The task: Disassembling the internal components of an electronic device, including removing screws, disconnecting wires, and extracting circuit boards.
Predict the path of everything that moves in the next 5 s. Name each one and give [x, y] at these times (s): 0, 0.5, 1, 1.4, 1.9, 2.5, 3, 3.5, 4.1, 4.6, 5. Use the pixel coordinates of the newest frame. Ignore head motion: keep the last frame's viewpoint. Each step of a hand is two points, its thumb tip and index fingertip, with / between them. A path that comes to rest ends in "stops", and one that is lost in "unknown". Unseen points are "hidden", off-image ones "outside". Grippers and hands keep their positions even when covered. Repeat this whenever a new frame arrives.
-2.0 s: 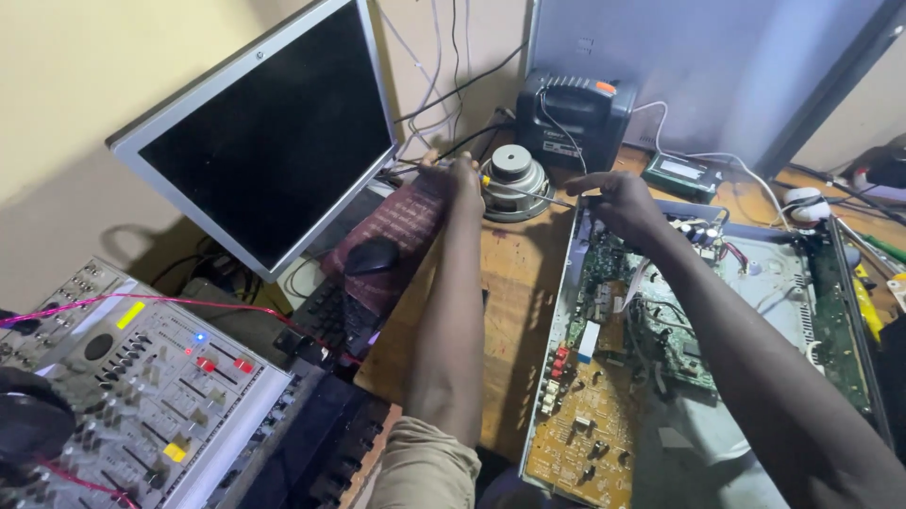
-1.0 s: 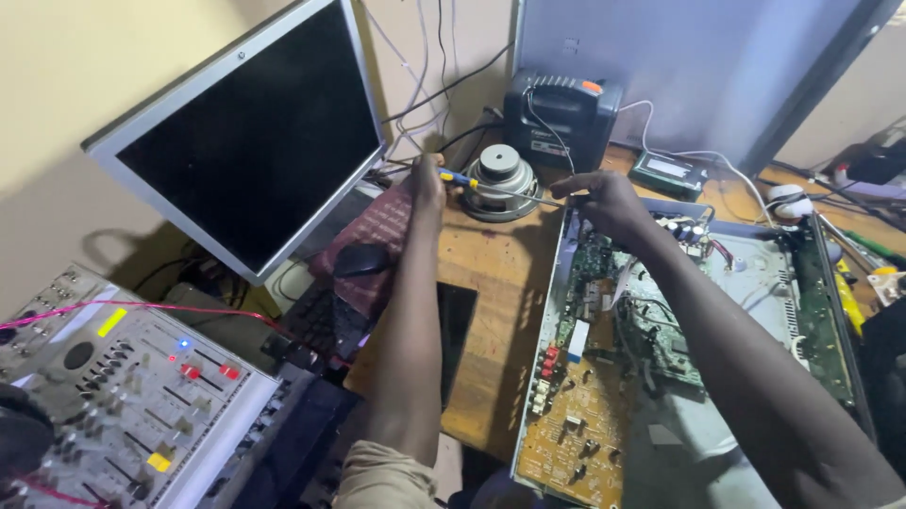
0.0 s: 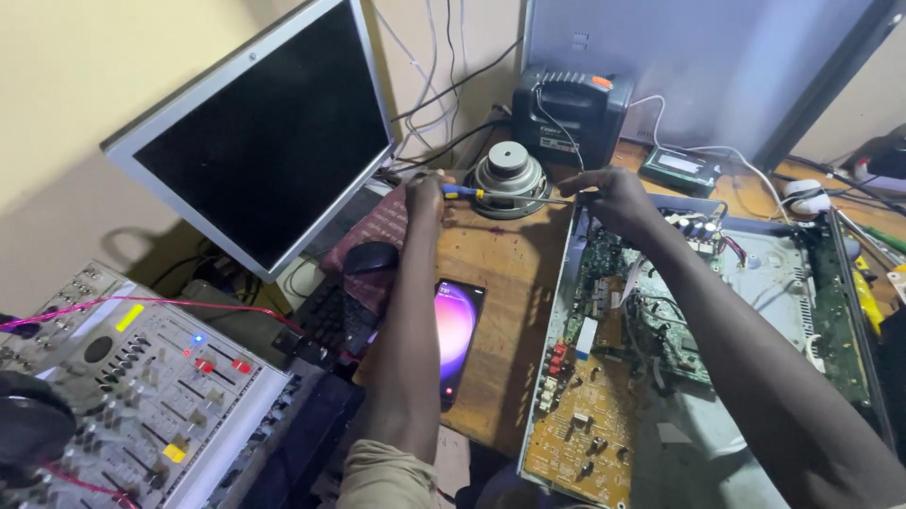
blue and yellow screwdriver: [493, 195] [492, 191] [489, 189] [497, 173] [493, 186] [493, 186] [492, 181] [490, 188] [492, 175] [495, 180] [498, 171]
left hand: [445, 171]/[455, 176] [455, 166]/[442, 175] [458, 161]/[437, 167] [449, 149]/[441, 151] [463, 160]/[445, 171] [441, 166]/[438, 167] [436, 148]/[432, 148] [447, 147]/[440, 149] [452, 135]/[438, 146] [451, 139]/[437, 140] [497, 158]/[490, 149]
right hand: [577, 201]/[559, 190] [578, 198]/[560, 189] [578, 198]/[559, 189] [577, 199]/[559, 189] [566, 197]/[554, 194] [561, 206]/[559, 200] [559, 208]/[558, 204] [554, 208]/[558, 200] [566, 192]/[561, 205] [594, 198]/[557, 190] [593, 207]/[578, 178]

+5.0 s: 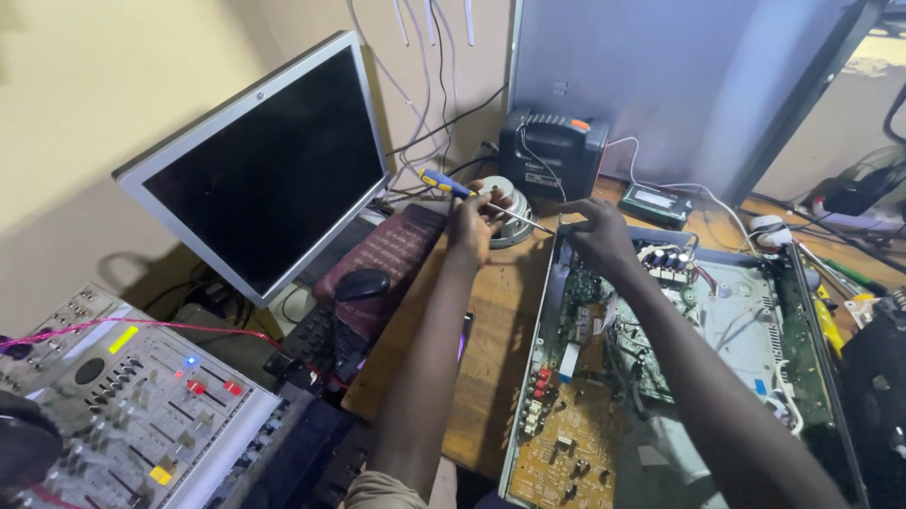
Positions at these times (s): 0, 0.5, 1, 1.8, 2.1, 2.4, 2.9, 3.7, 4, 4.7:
blue and yellow screwdriver: [486, 202] [536, 219] [537, 225] [490, 232] [490, 221] [484, 224] [471, 234] stops
left hand: [485, 190]/[478, 182] [547, 235]/[544, 241] [550, 228]/[549, 240] [492, 220]/[486, 210] [502, 222]/[491, 206] [485, 217]/[472, 208] [475, 227]/[463, 221] [474, 231]/[463, 226] [474, 231]/[462, 226] [479, 229]/[464, 234]
right hand: [572, 236]/[558, 209] [555, 257]/[560, 234] [554, 253]/[561, 229] [544, 249]/[555, 238] [533, 253]/[550, 236] [538, 252]/[549, 240] [538, 257]/[553, 238] [540, 257]/[557, 240] [540, 258]/[558, 240] [532, 248]/[552, 235]

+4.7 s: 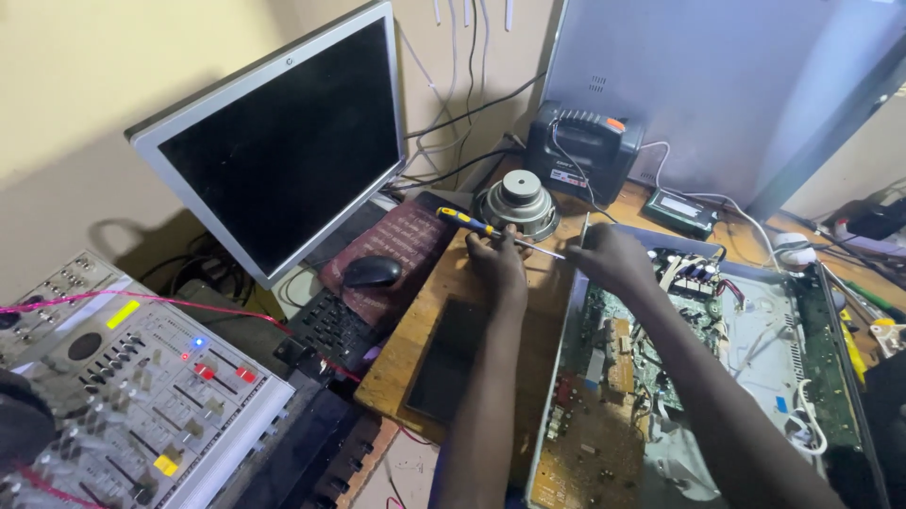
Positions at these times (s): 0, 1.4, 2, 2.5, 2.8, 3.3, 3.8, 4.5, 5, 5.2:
blue and yellow screwdriver: [500, 235] [503, 225] [500, 225] [499, 228] [502, 227] [502, 226] [503, 231] [501, 215] [560, 245] [561, 248]
left hand: [511, 224]/[492, 228] [459, 187]/[453, 181] [455, 177]/[448, 177] [460, 190]/[451, 189] [467, 190]/[454, 189] [469, 198]/[464, 194] [476, 197]/[465, 201] [516, 183]/[496, 189] [573, 257]/[567, 259] [570, 258]/[564, 261]
right hand: [568, 249]/[587, 236] [549, 252]/[545, 250] [543, 250]/[541, 246] [539, 247]/[544, 244] [538, 249]/[546, 243] [561, 238]/[542, 226] [591, 220]/[592, 204] [595, 258]/[599, 237] stops

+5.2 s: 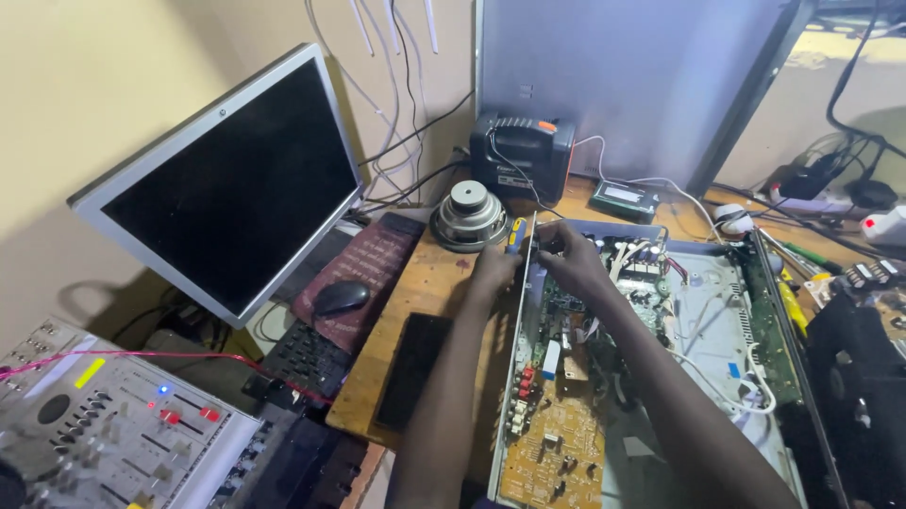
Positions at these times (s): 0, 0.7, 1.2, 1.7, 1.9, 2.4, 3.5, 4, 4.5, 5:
blue and yellow screwdriver: [511, 250] [516, 244] [500, 245] [455, 235] [450, 241] [447, 243] [444, 245] [443, 245] [446, 243] [448, 250]
left hand: [520, 259]/[516, 262] [525, 255]/[527, 261] [511, 241]/[513, 246] [446, 219]/[425, 224] [443, 226]/[424, 226] [435, 231]/[419, 229] [430, 233]/[416, 233] [429, 234]/[416, 233] [435, 229]/[423, 232] [446, 228]/[436, 235]

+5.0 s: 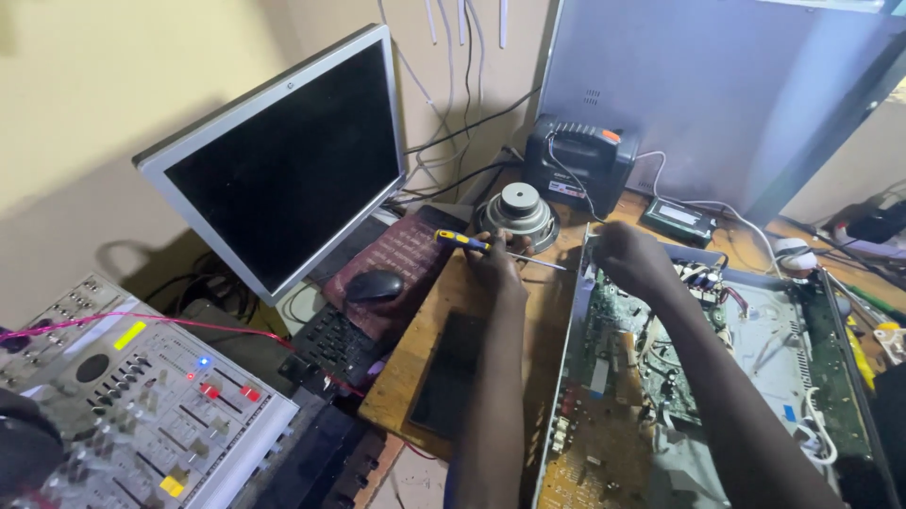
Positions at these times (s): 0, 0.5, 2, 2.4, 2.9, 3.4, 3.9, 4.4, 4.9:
blue and yellow screwdriver: [497, 252] [500, 247] [505, 242] stops
left hand: [499, 229]/[486, 234] [499, 227]/[490, 233] [494, 222]/[477, 228] [504, 219]/[470, 227] [485, 221]/[454, 207] [474, 219]/[448, 201] [470, 217]/[451, 203] [481, 209]/[451, 200] [482, 216]/[459, 210]
right hand: [595, 261]/[594, 239] [562, 269]/[558, 266] [550, 263]/[558, 259] [546, 263]/[559, 256] [552, 257]/[556, 255] [552, 256]/[562, 261] [548, 264]/[557, 261] [548, 266]/[561, 256] [548, 271]/[556, 255]

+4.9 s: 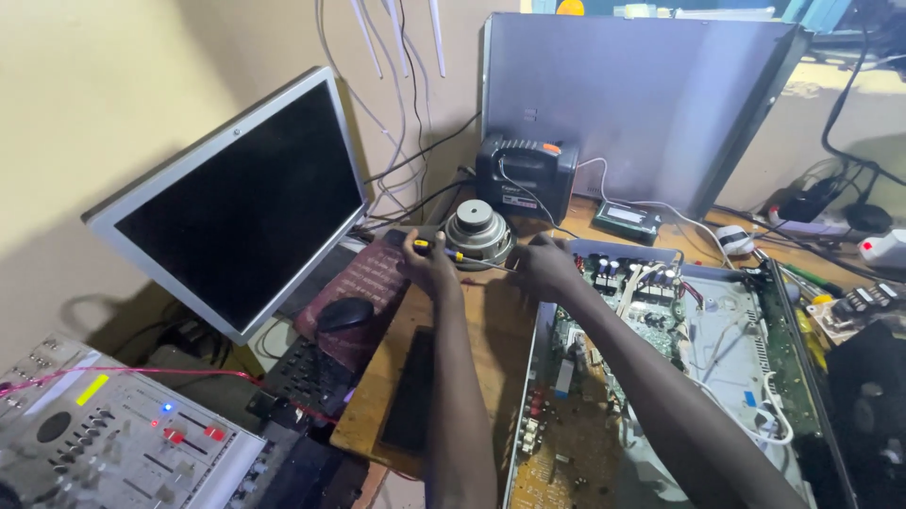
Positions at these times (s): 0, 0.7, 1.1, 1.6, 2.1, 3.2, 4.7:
blue and yellow screwdriver: [469, 259] [471, 249] [469, 259] [469, 259] [468, 247] [518, 266] [525, 271]
left hand: [438, 236]/[416, 232] [435, 231]/[411, 219] [438, 232]/[412, 238] [437, 229]/[415, 236] [426, 225]/[409, 216] [532, 273]/[528, 269] [542, 275]/[536, 283]
right hand: [504, 282]/[511, 265] [499, 276]/[512, 268] [507, 274]/[512, 266] [510, 270]/[509, 269] [518, 267]/[515, 267] [552, 280]/[553, 256] [553, 275]/[558, 259]

